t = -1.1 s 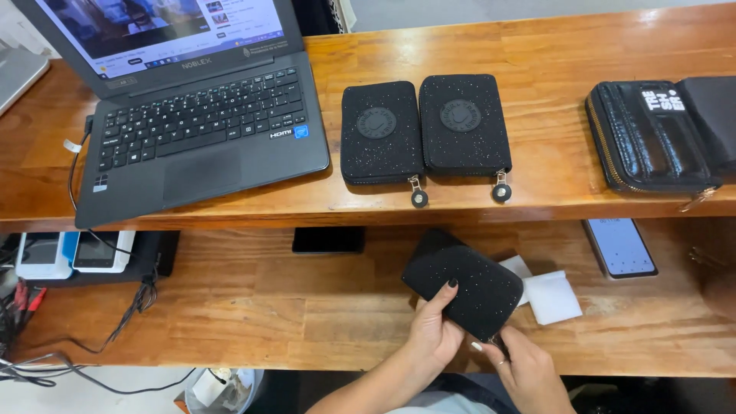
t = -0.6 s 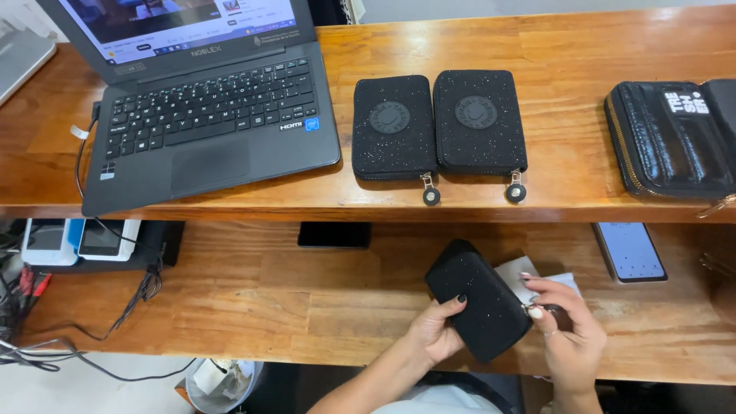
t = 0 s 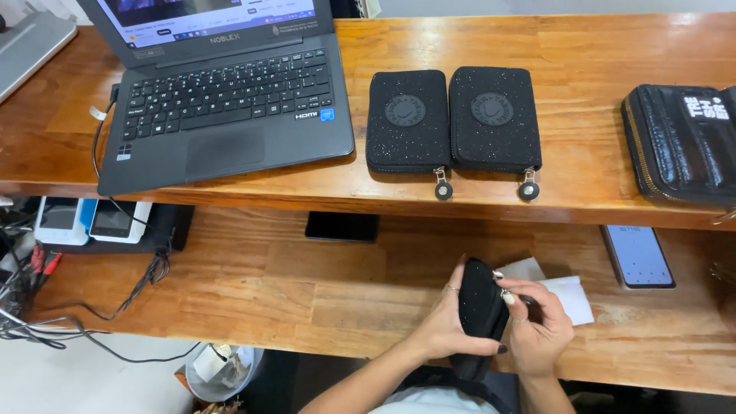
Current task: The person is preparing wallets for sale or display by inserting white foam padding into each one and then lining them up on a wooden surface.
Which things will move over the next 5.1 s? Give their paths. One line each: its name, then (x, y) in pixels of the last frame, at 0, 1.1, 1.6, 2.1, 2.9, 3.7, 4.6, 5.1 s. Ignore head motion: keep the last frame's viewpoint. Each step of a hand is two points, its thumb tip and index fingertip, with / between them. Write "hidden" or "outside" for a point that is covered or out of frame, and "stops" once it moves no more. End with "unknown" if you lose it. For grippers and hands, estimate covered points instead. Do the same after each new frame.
black speckled zip wallet: (480, 316) (468, 308) (467, 304) (453, 286) (457, 294) (455, 337) (436, 267) (454, 288)
white foam square: hidden (480, 310) (486, 316) (514, 309) (611, 321) stops
left hand: (495, 347)/(463, 256) (448, 309)/(441, 256) (451, 300)/(437, 253) (458, 299)/(413, 239) (450, 285)/(426, 240) (457, 334)/(461, 310) (422, 248)/(428, 253) (440, 267)/(462, 287)
right hand: (516, 293)/(516, 292) (482, 323)/(491, 283) (487, 328)/(496, 302) (529, 317)/(548, 316) (571, 335)/(570, 304) (509, 286)/(485, 252) (469, 322)/(473, 317) (517, 342)/(508, 339)

